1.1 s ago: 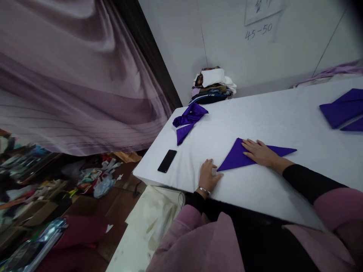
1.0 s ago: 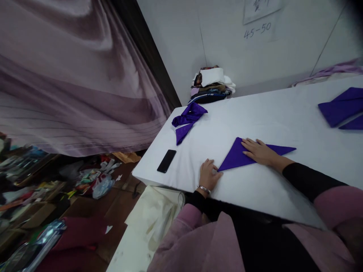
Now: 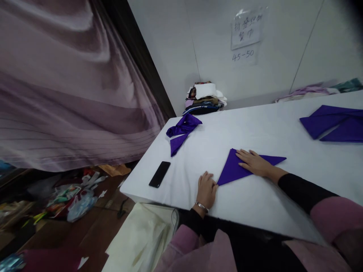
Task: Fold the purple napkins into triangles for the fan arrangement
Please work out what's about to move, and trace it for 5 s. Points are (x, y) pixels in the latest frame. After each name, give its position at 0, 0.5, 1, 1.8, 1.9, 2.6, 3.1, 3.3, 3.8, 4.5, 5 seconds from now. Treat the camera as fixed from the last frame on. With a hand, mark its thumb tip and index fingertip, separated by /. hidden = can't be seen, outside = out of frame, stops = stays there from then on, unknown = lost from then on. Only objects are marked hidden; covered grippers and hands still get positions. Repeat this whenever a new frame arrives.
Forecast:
left hand: (215, 186)/(218, 186) (213, 187)/(217, 186) (212, 188)/(217, 186) (255, 207)/(238, 181) (253, 207)/(236, 181) (240, 192)/(225, 172) (249, 179)/(235, 162) (250, 171)/(237, 159) (247, 160)/(236, 150) (244, 159)/(236, 151) (244, 159)/(236, 150)
right hand: (239, 164)/(233, 153) (239, 164)/(233, 153) (239, 164)/(234, 153) (240, 164)/(234, 153) (240, 164)/(234, 153) (238, 164)/(233, 154) (239, 164)/(233, 154) (239, 164)/(233, 154) (238, 163)/(233, 152) (263, 159)/(260, 149) (259, 157)/(259, 146)

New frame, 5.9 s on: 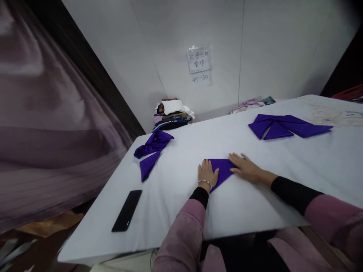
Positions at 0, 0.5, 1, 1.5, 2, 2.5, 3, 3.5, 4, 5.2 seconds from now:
purple napkin: (221, 169) (221, 169) (221, 169) (217, 174) (218, 182) (216, 187) (217, 185) (216, 183) (216, 172) (211, 164)
left hand: (218, 168)/(210, 161) (219, 169)/(211, 162) (216, 169)/(211, 162) (209, 163)/(208, 162) (202, 177)/(201, 171) (200, 179)/(199, 173) (201, 181)/(208, 181) (197, 187)/(207, 180) (203, 184)/(204, 176) (201, 175)/(203, 175)
right hand: (231, 170)/(227, 158) (233, 167)/(228, 158) (220, 187)/(213, 172) (224, 187)/(216, 174) (236, 188)/(223, 181) (240, 218)/(223, 209) (240, 208)/(224, 204) (229, 201)/(217, 200) (219, 168)/(216, 169) (221, 158)/(222, 158)

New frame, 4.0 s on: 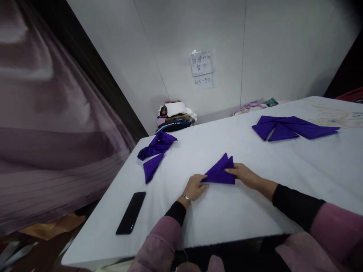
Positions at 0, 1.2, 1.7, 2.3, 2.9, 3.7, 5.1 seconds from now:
left hand: (207, 186)/(208, 177) (205, 177)/(207, 176) (204, 179)/(204, 175) (204, 178)/(205, 179) (203, 178)/(206, 177) (203, 181)/(201, 179) (202, 182)/(205, 184)
right hand: (224, 169)/(221, 170) (225, 159)/(226, 159) (226, 159)/(226, 155) stops

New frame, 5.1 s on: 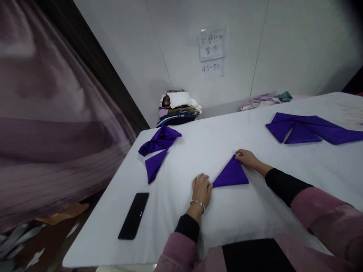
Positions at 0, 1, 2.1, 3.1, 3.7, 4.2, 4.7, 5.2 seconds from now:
left hand: (210, 185)/(212, 187) (234, 181)/(228, 167) (248, 194)/(239, 173) (249, 195)/(241, 175) (250, 199)/(243, 178) (249, 200)/(244, 179) (249, 198)/(243, 178) (250, 201)/(244, 182)
right hand: (236, 158)/(234, 155) (235, 157)/(233, 156) (233, 157)/(234, 158) (221, 183)/(213, 172) (223, 171)/(216, 161) (221, 160)/(217, 150) (228, 147)/(223, 144) (241, 164)/(236, 163)

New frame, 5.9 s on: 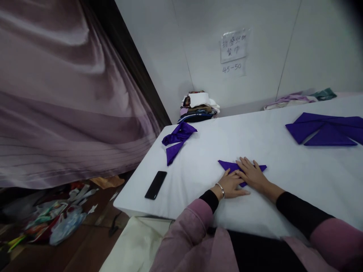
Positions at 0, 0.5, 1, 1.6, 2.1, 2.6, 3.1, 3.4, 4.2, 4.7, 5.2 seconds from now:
left hand: (249, 193)/(249, 181) (221, 168)/(223, 164) (221, 173)/(225, 174) (221, 175)/(226, 175) (223, 172)/(225, 176) (224, 173)/(224, 174) (220, 173)/(224, 173) (219, 173)/(225, 174) (217, 172)/(222, 173) (258, 190)/(246, 170) (230, 176)/(228, 168)
right hand: (236, 171)/(235, 161) (239, 176)/(234, 162) (246, 180)/(238, 164) (248, 180)/(237, 166) unknown

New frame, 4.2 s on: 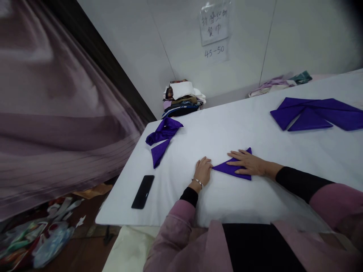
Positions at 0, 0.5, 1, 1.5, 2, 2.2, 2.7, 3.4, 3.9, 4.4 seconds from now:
left hand: (207, 169)/(213, 168) (249, 183)/(236, 164) (220, 171)/(218, 164) (212, 166)/(214, 167) (243, 180)/(228, 161) stops
right hand: (237, 173)/(227, 164) (237, 173)/(227, 164) (236, 172)/(226, 164) (237, 173)/(226, 164) (236, 173)/(226, 162) (236, 172)/(226, 156) (238, 161)/(229, 151) (241, 154)/(237, 141) (247, 166)/(240, 153) (247, 167)/(241, 154)

